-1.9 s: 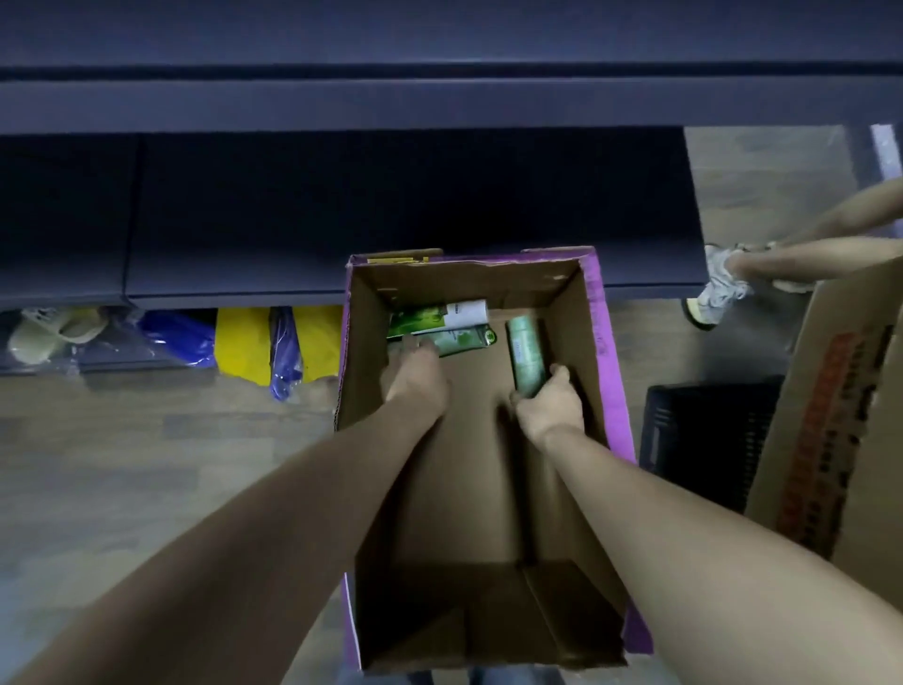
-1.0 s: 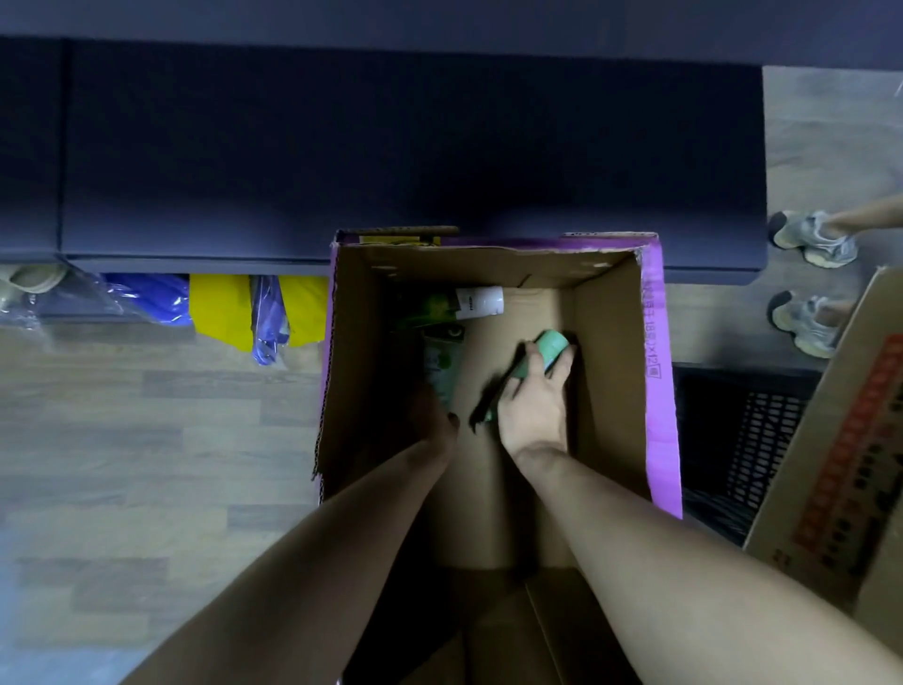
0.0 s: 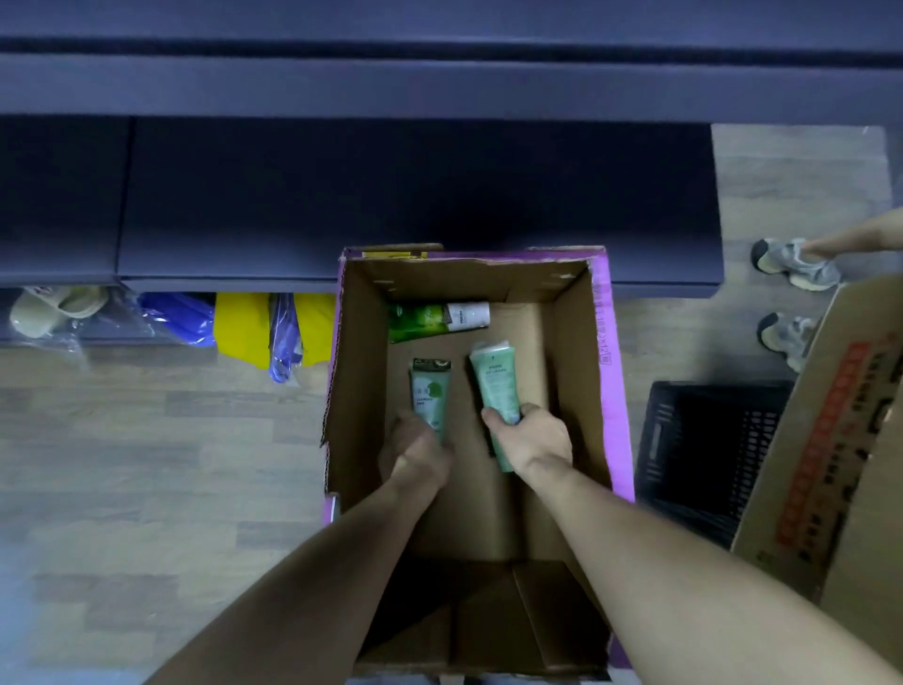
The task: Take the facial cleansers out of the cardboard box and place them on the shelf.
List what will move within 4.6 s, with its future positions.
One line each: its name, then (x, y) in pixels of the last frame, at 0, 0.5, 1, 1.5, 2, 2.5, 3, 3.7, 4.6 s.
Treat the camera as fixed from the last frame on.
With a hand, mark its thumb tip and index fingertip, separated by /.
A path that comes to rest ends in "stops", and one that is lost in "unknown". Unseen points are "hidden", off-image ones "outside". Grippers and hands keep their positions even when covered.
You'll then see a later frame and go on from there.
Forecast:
pale green cleanser tube: (429, 405) (423, 440) (411, 447) (353, 442) hidden hidden hidden hidden hidden
pale green cleanser tube: (499, 401) (520, 429) (524, 446) (526, 415) (750, 234) hidden hidden hidden hidden
left hand: (447, 441)/(409, 421) (451, 467)/(401, 445) (428, 459)/(385, 436) (401, 454)/(329, 405) (362, 353)/(139, 262) unknown
right hand: (488, 407)/(507, 415) (543, 414)/(509, 439) (516, 444)/(520, 475) (511, 438)/(548, 410) (647, 336)/(810, 257) unknown

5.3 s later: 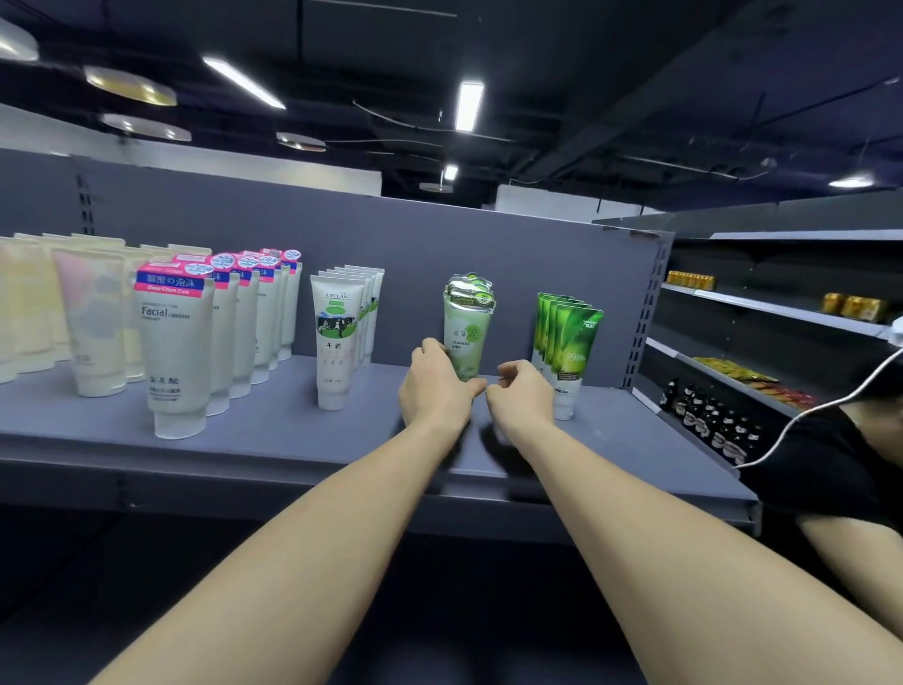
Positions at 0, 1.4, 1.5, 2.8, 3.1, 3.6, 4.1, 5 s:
dark green and white cleanser tube: outside outside outside outside outside outside outside (491, 426)
left hand: (485, 377)/(445, 359) outside outside outside outside outside outside (352, 499)/(341, 474)
right hand: (499, 388)/(501, 370) outside/(464, 642) outside outside outside outside outside (463, 455)/(511, 434)

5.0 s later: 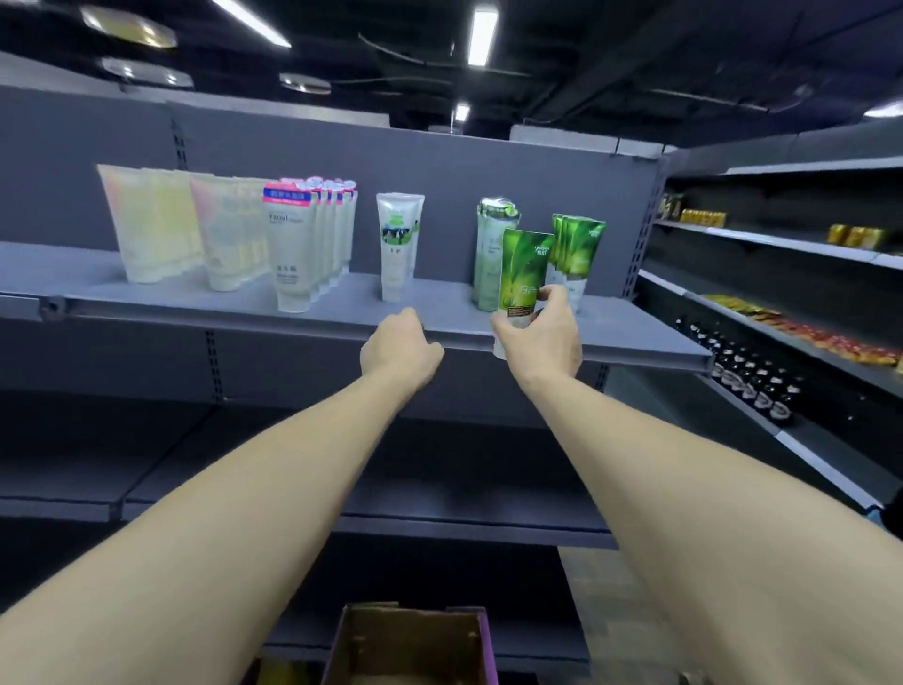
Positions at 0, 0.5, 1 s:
dark green and white cleanser tube: (519, 291) (608, 257) (605, 256)
left hand: (426, 340)/(416, 329) (479, 287)/(465, 281) (517, 293)/(505, 290)
right hand: (501, 308)/(532, 297) (575, 285)/(605, 277) (568, 285)/(595, 276)

